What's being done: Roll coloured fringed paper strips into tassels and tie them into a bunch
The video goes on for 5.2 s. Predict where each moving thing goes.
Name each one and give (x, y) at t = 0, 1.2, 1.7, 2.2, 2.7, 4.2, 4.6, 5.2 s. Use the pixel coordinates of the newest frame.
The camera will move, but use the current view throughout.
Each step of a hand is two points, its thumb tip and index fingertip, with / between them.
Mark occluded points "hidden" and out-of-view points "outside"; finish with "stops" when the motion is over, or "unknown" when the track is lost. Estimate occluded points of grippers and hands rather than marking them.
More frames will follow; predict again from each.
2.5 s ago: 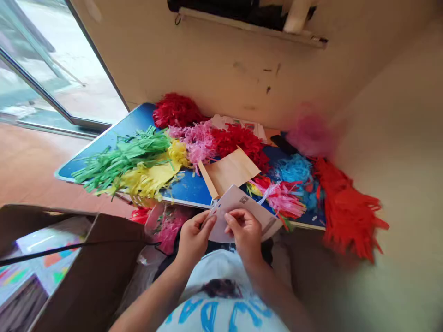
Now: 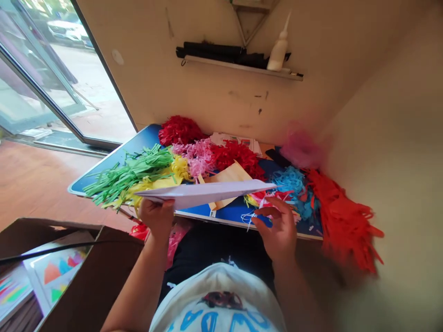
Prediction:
white packet printed with colourful tassels: (204, 193) (210, 194) (215, 194) (223, 186) (226, 193) (252, 253) (236, 245) (250, 235)
tied bunch of multicoloured tassels: (267, 198) (267, 198) (269, 207) (253, 223) (250, 226) hidden hidden (249, 238)
left hand: (169, 195)/(163, 202) (211, 222)/(215, 196) (207, 208)/(216, 196) (222, 205)/(228, 192) (231, 206)/(234, 194) (218, 224)/(219, 226) (202, 233)/(205, 229) (217, 248)/(213, 222)
right hand: (255, 216)/(270, 200) (216, 233)/(207, 231) (256, 210)/(256, 192) (262, 229)/(264, 208) (250, 229)/(239, 220) unknown

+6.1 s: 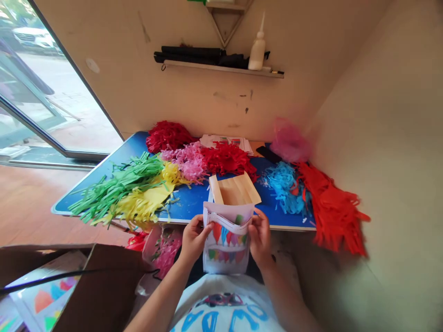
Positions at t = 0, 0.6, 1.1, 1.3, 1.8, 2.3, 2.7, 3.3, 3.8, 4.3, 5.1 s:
left hand: (212, 225)/(211, 221) (209, 226)/(202, 212) (209, 234)/(202, 219) (207, 235)/(203, 222) (208, 229)/(208, 221) (210, 218)/(213, 216) (212, 218)/(216, 214) (212, 215)/(214, 202) (214, 215)/(220, 209) (212, 216)/(216, 208) (216, 227)/(217, 220)
right hand: (249, 224)/(252, 211) (242, 229)/(248, 215) (248, 231)/(255, 221) (248, 231)/(254, 222) (253, 233)/(254, 224) (256, 224)/(254, 220) (254, 223)/(251, 217) (252, 212)/(254, 201) (245, 211)/(247, 209) (251, 212)/(247, 206) (251, 226)/(249, 218)

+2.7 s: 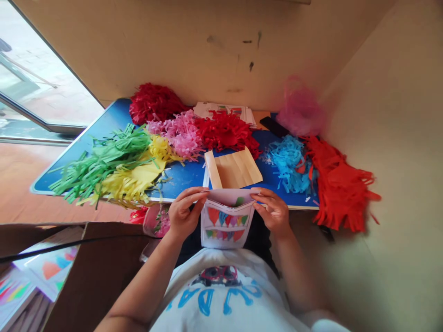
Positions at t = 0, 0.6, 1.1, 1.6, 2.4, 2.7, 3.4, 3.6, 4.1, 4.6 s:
white packet printed with colourful tassels: (226, 219) (226, 216) (228, 215) (226, 214) (227, 223) (227, 228) (231, 226) (234, 226) (225, 227) (212, 234)
tied bunch of multicoloured tassels: hidden hidden hidden hidden (229, 219) (230, 230) (232, 223) (236, 226) (231, 229) hidden
left hand: (204, 199)/(209, 195) (205, 197)/(207, 182) (207, 196)/(214, 190) (205, 198)/(209, 189) (209, 211)/(211, 203) (208, 218)/(213, 212) (223, 211)/(231, 205) (227, 218)/(231, 208) (222, 221)/(221, 205) (202, 225)/(200, 208)
right hand: (253, 204)/(250, 198) (251, 194)/(255, 181) (244, 191)/(246, 189) (250, 192)/(245, 186) (250, 209)/(248, 200) (250, 216)/(244, 210) (241, 213)/(230, 208) (241, 216)/(231, 207) (230, 216)/(225, 213) (218, 216)/(215, 211)

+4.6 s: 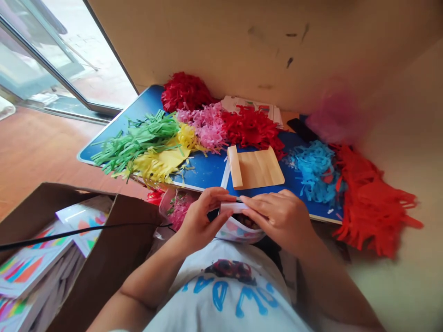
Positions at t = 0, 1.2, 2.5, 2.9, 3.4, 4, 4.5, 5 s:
white packet printed with colourful tassels: (239, 223) (261, 231) (270, 229) (270, 228) (272, 231) (274, 235) (282, 229) (281, 230)
left hand: (230, 214)/(230, 197) (269, 209)/(259, 196) (281, 217)/(289, 216) (277, 216)/(288, 213) (277, 218)/(286, 218) (273, 227)/(282, 223) (278, 227)/(283, 225) (278, 229)/(283, 227)
right hand: (246, 208)/(242, 202) (263, 223)/(272, 204) (267, 220)/(272, 196) (267, 220)/(271, 197) (269, 222)/(270, 200) (272, 230)/(268, 210) stops

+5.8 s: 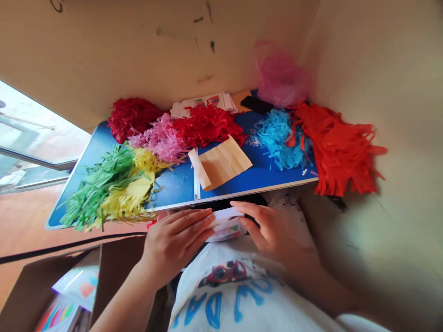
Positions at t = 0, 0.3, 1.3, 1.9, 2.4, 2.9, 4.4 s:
white packet printed with colourful tassels: (226, 225) (210, 235) (202, 218) (199, 220) (195, 224) (188, 216) (188, 216)
tan paper sheet: (221, 163) (221, 163) (221, 163) (221, 163) (221, 163) (206, 152) (201, 175)
left hand: (213, 231)/(219, 218) (208, 224)/(210, 215) (200, 210)/(203, 206) (197, 206)/(201, 202) (200, 213)/(203, 206) (167, 174)/(171, 165) (191, 186)/(197, 184)
right hand: (241, 220)/(230, 208) (233, 215)/(231, 212) (235, 206)/(231, 201) (236, 201)/(230, 194) (242, 155)/(245, 150) (226, 158)/(217, 157) (202, 179)/(198, 181)

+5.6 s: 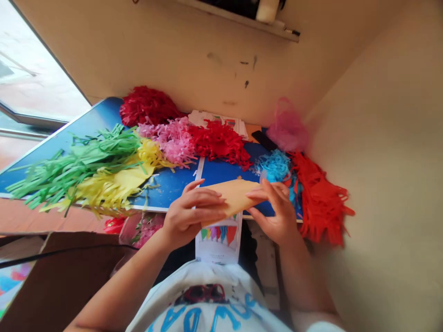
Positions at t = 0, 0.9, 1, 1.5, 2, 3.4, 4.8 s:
white packet printed with colourful tassels: (219, 238) (219, 238) (219, 238) (219, 238) (221, 227) (281, 237) (274, 238)
tan paper sheet: (230, 198) (222, 216) (221, 216) (243, 130) (249, 139) stops
left hand: (215, 213)/(224, 215) (206, 246)/(215, 249) (205, 246)/(214, 250) (214, 192)/(214, 182) (218, 213)/(220, 204) (242, 237)/(259, 230) (242, 243)/(254, 232)
right hand: (250, 206)/(261, 184) (260, 224)/(287, 219) (258, 224)/(267, 216) (275, 143)/(297, 126) (237, 209)/(255, 177) (262, 236)/(260, 236) (260, 240)/(259, 235)

